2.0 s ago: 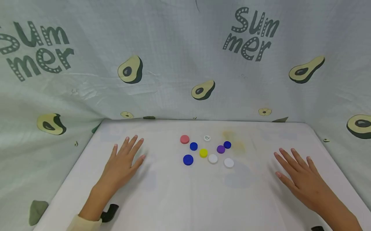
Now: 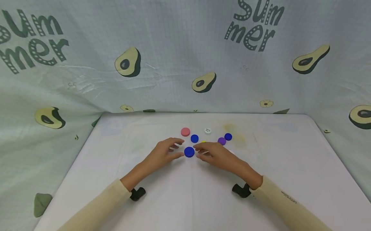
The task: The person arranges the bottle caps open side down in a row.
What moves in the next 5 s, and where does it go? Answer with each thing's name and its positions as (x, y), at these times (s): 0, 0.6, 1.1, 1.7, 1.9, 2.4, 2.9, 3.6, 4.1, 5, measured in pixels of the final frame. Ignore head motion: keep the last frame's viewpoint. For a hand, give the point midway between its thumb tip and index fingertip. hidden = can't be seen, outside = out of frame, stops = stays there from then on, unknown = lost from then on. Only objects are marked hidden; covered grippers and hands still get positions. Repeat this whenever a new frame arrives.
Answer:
large blue bottle cap: (189, 152) (189, 152) (189, 152) (190, 152) (189, 151) (187, 148) (186, 142) (188, 141) (189, 139) (189, 144)
left hand: (181, 148) (183, 151) (184, 152) (185, 152) (185, 151) (182, 148) (181, 142) stops
right hand: (193, 152) (191, 152) (191, 153) (191, 153) (191, 152) (188, 149) (188, 143) (189, 143) (189, 141) (189, 146)

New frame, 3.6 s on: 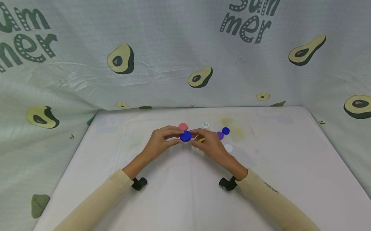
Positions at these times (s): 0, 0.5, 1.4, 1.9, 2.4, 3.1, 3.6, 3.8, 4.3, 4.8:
large blue bottle cap: (185, 136) (186, 134) (186, 139) (187, 137) (186, 137) (183, 139) (176, 138) (173, 138) (164, 135) (156, 134)
left hand: (180, 137) (181, 135) (179, 137) (181, 138) (181, 138) (178, 138) (171, 138) (167, 138) (158, 136) (150, 135)
right hand: (187, 138) (187, 136) (187, 141) (187, 138) (188, 137) (185, 139) (178, 138) (174, 138) (166, 136) (157, 135)

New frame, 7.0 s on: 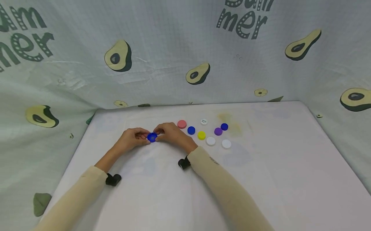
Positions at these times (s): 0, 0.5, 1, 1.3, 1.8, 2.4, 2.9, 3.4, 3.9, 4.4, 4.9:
left hand: (146, 137) (146, 133) (154, 138) (160, 137) (177, 137) (200, 142) (213, 149) (215, 146) (221, 144) stops
right hand: (152, 136) (162, 136) (172, 136) (179, 135) (199, 135) (225, 139) (232, 141) (230, 144) (229, 144) (229, 144) (226, 142)

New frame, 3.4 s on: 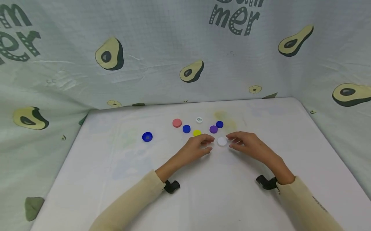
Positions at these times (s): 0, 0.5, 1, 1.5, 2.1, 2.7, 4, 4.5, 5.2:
white bottle cap: (222, 141) (222, 141) (222, 141) (221, 140) (221, 140) (220, 137) (212, 128) stops
left hand: (211, 144) (217, 143) (217, 142) (216, 141) (217, 142) (215, 139) (205, 129) stops
right hand: (226, 142) (225, 141) (225, 142) (222, 140) (221, 140) (221, 138) (211, 130) stops

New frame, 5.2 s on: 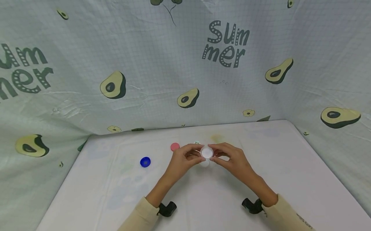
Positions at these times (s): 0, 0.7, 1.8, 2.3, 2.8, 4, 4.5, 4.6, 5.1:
white bottle cap: (207, 152) (200, 154) (177, 157) (166, 156) (160, 156) (154, 153) (154, 156) stops
left hand: (202, 154) (196, 155) (173, 158) (162, 157) (156, 157) (150, 154) (150, 155) stops
right hand: (207, 155) (201, 155) (177, 158) (167, 157) (160, 156) (154, 154) (155, 156) stops

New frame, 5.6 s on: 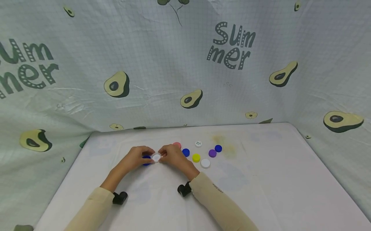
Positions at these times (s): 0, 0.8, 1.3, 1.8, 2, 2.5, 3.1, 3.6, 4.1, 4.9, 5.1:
left hand: (152, 157) (150, 157) (162, 163) (180, 171) (185, 171) (193, 170) (200, 167) (200, 164) (200, 165) (200, 164) (198, 162)
right hand: (156, 157) (169, 165) (193, 168) (206, 168) (208, 167) (210, 166) (208, 165) (206, 165) (206, 165) (205, 164) (204, 162)

